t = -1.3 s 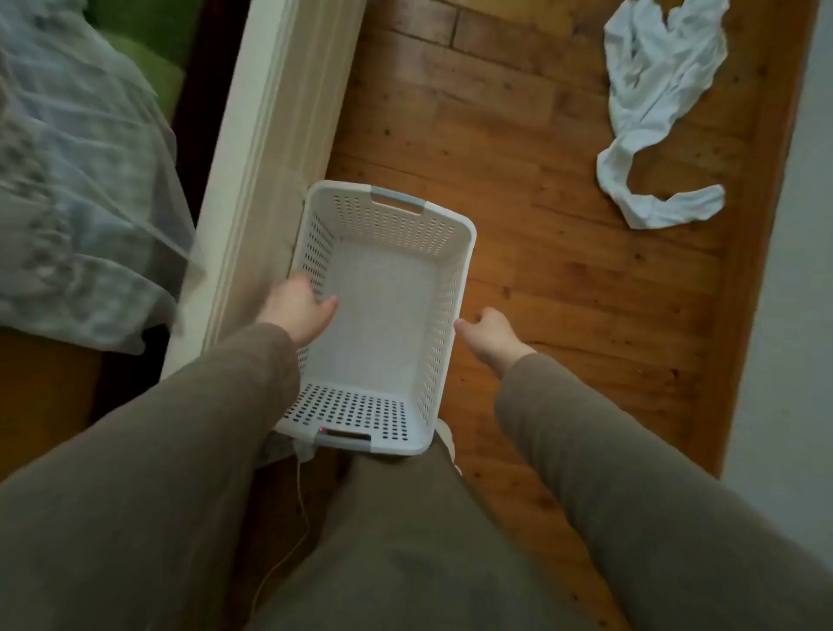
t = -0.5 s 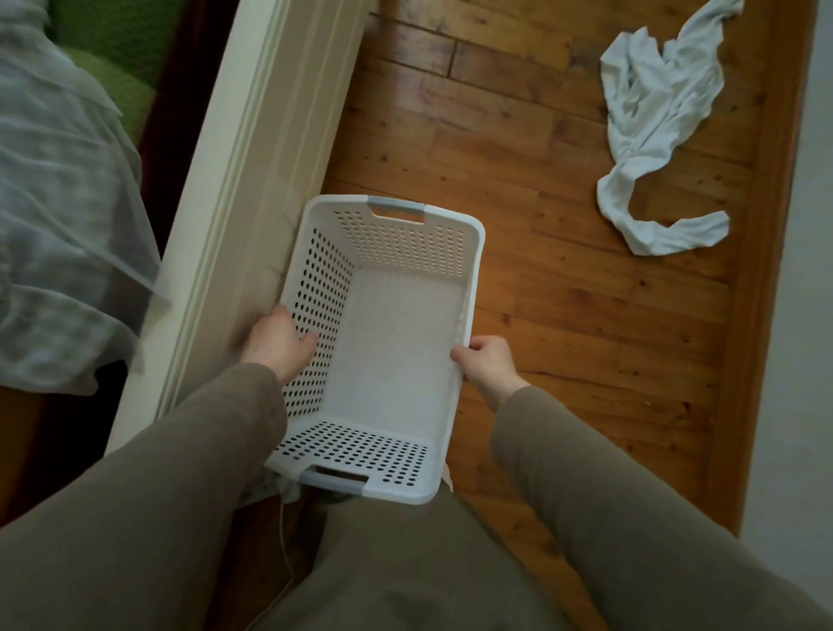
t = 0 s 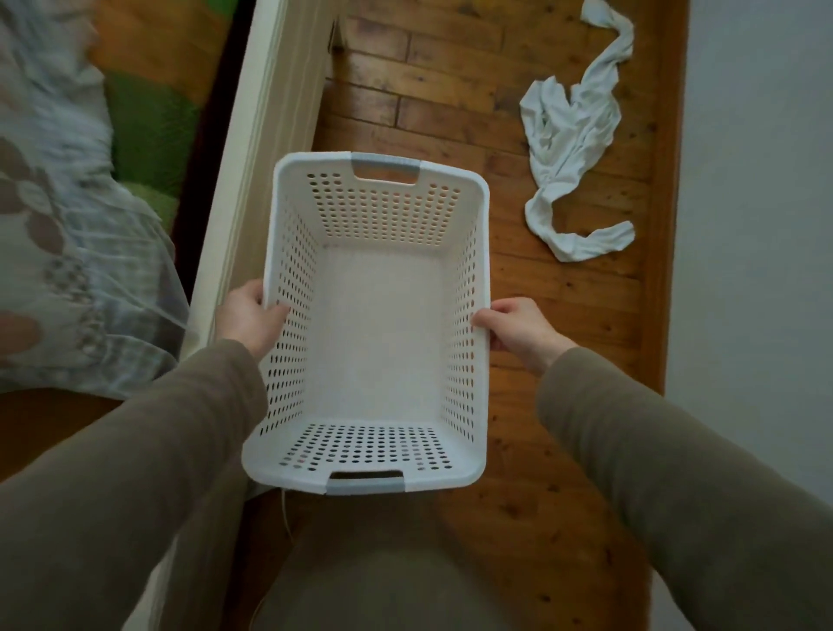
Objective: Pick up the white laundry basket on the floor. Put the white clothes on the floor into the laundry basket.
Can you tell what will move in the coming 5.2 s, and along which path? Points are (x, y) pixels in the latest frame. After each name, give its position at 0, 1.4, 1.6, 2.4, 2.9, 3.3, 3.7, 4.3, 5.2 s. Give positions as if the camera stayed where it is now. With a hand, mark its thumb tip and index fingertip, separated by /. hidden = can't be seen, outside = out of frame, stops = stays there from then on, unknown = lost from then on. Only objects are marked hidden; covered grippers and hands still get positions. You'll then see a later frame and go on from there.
white laundry basket: (375, 325) hidden hidden hidden hidden hidden outside outside (495, 45)

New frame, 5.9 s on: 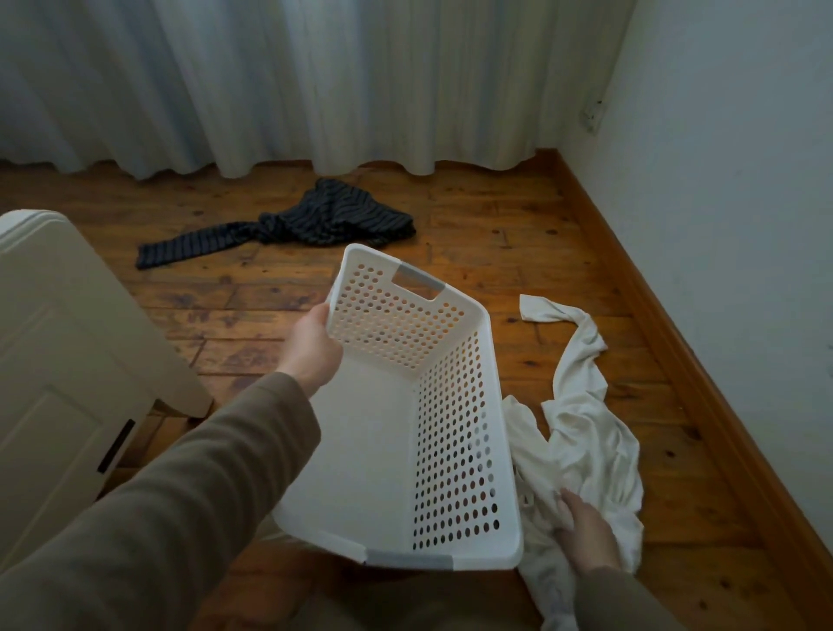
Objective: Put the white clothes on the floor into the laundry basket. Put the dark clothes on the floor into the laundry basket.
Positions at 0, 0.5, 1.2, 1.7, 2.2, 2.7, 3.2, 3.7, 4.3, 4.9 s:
white laundry basket: (397, 419) (412, 416) (415, 414) (420, 413) (419, 413) (410, 411) (411, 411) (404, 412) (404, 365) outside
white long-sleeved garment: (577, 468) (540, 387) (435, 441) (442, 437) (440, 434) (414, 468) (416, 468) (399, 474) (435, 415) outside
left hand: (337, 335)/(346, 303) (351, 335)/(362, 302) (359, 332)/(369, 303) (362, 330)/(373, 304) (358, 331)/(370, 304) (340, 333)/(354, 309) (343, 333)/(355, 308) (332, 337)/(343, 306) (317, 313)/(320, 286) outside
right hand: (555, 527)/(564, 495) (547, 362)/(555, 336) (552, 421)/(537, 435) (526, 373)/(500, 393) (508, 335)/(517, 319) (439, 404)/(433, 401) (499, 358)/(498, 355) (482, 387)/(505, 359) (493, 352)/(494, 346) outside

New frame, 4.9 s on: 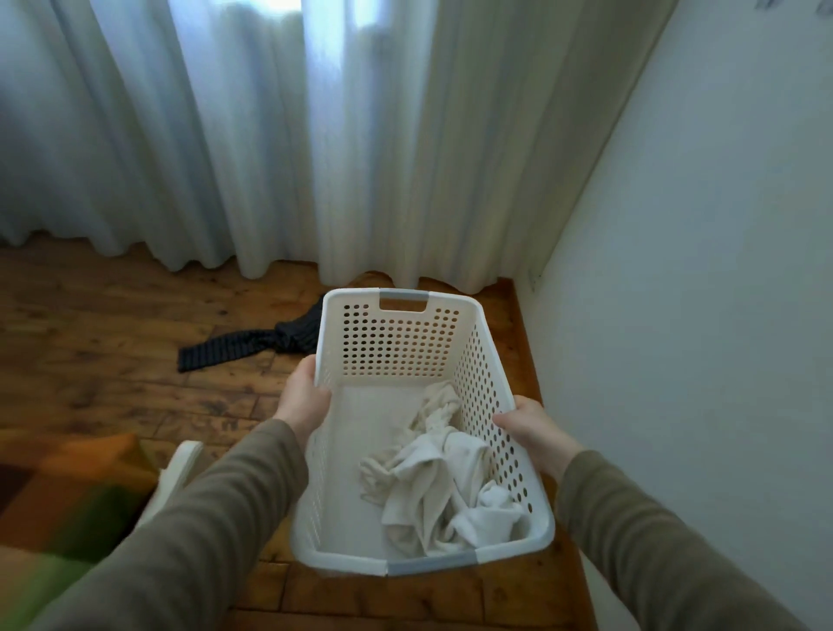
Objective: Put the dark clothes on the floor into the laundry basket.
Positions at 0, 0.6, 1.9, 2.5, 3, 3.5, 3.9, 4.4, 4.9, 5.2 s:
white laundry basket: (414, 432) (412, 169) (237, 17) (162, 98) (188, 239) (219, 327) (233, 331) (245, 330) stops
white long-sleeved garment: (440, 481) (473, 242) (278, 49) (200, 119) (221, 247) (245, 334) (252, 343) (261, 343) stops
dark striped garment: (289, 336) (289, 336) (289, 336) (289, 336) (289, 336) (289, 336) (289, 336) (323, 319) (307, 310) (274, 288)
left hand: (333, 385)/(335, 358) (208, 47)/(231, 39) outside (64, 67)/(62, 55) (127, 237)/(113, 233) (182, 322)/(169, 319) (197, 330)/(183, 322) (207, 324)/(197, 311) stops
right hand: (492, 415)/(490, 407) (571, 115)/(549, 125) outside (217, 83)/(213, 93) (223, 215)/(219, 219) (248, 310)/(244, 312) (259, 314)/(259, 324) (315, 349)/(311, 327) (306, 297)/(303, 295) (267, 278)/(264, 275)

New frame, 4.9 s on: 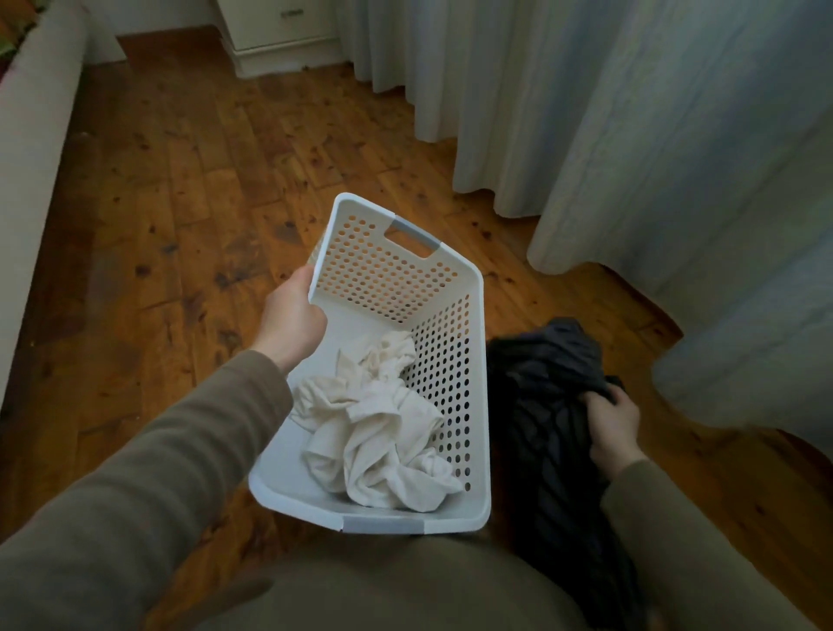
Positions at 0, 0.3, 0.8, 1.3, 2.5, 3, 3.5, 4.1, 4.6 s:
white laundry basket: (383, 371) (386, 368) (384, 369) (380, 371) (374, 371) (364, 372) (354, 375) (355, 368) (383, 87)
white long-sleeved garment: (374, 427) (375, 428) (365, 456) (358, 460) (423, 486) (417, 488) (424, 482) (437, 439) (548, 147)
dark striped garment: (553, 429) (509, 333) (422, 383) (428, 389) (373, 407) (360, 408) (346, 421) (358, 408) (399, 265)
left hand: (313, 301)/(328, 259) (314, 301)/(331, 265) (320, 298)/(332, 266) (307, 304)/(322, 273) (293, 310)/(312, 277) (280, 312)/(299, 272) (267, 318)/(282, 272) (258, 328)/(265, 299) (196, 35)/(196, 5)
right hand: (581, 393)/(582, 380) (523, 293)/(526, 278) (466, 343)/(455, 349) (466, 344)/(458, 348) (458, 320)/(453, 329) (398, 336)/(367, 325) (365, 357)/(364, 350) (439, 368)/(446, 359) (533, 60)/(525, 84)

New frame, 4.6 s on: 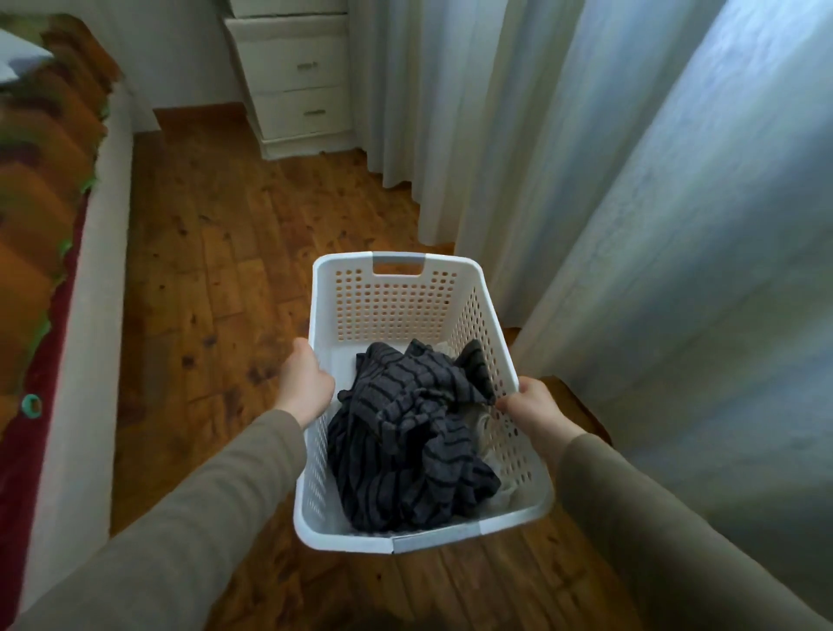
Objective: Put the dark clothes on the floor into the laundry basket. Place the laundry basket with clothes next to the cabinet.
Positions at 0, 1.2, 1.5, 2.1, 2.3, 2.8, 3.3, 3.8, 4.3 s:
white laundry basket: (414, 403) hidden hidden outside outside outside outside outside outside
white long-sleeved garment: (495, 462) hidden hidden outside outside outside outside outside outside
dark striped garment: (409, 436) hidden hidden outside outside outside outside outside outside

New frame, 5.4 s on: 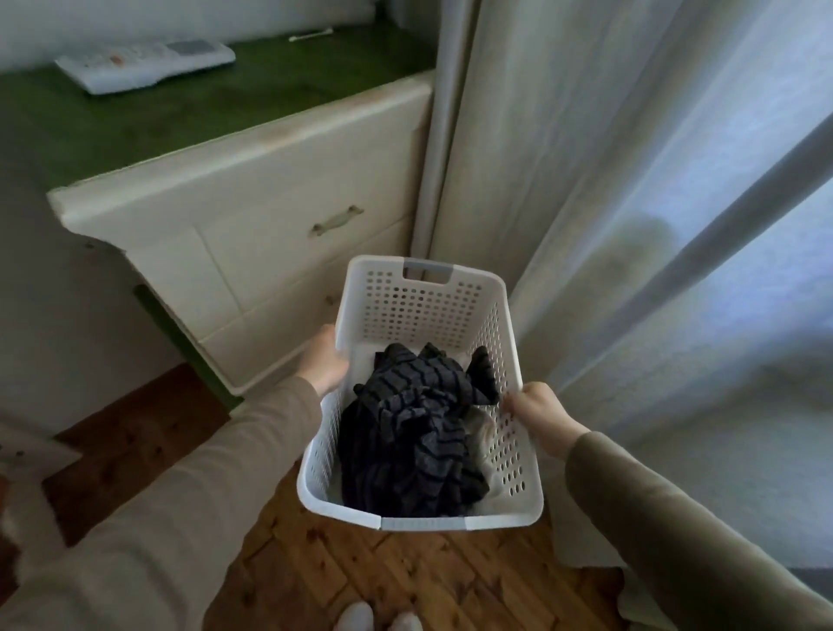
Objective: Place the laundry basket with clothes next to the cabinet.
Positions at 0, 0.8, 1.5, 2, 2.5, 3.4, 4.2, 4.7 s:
white laundry basket: (422, 397) (402, 445) (397, 458) (395, 457) (396, 457) (369, 443) (362, 440) (362, 444)
white long-sleeved garment: (484, 455) (435, 486) (422, 496) (420, 496) (419, 493) (365, 490) (354, 483) (353, 487)
dark striped garment: (413, 429) (397, 463) (394, 475) (393, 473) (391, 473) (362, 457) (355, 452) (365, 451)
left hand: (336, 354)/(341, 333) (356, 421)/(357, 407) (360, 435)/(364, 424) (362, 440)/(362, 426) (348, 492)/(344, 480) (312, 453)/(307, 441) (300, 444)/(297, 434) (348, 427)/(330, 411)
right hand: (507, 403)/(503, 408) (447, 452)/(445, 452) (433, 467)/(433, 463) (431, 463)/(432, 462) (431, 457)/(431, 457) (394, 466)/(392, 456) (382, 460)/(379, 455) (383, 462)/(382, 464)

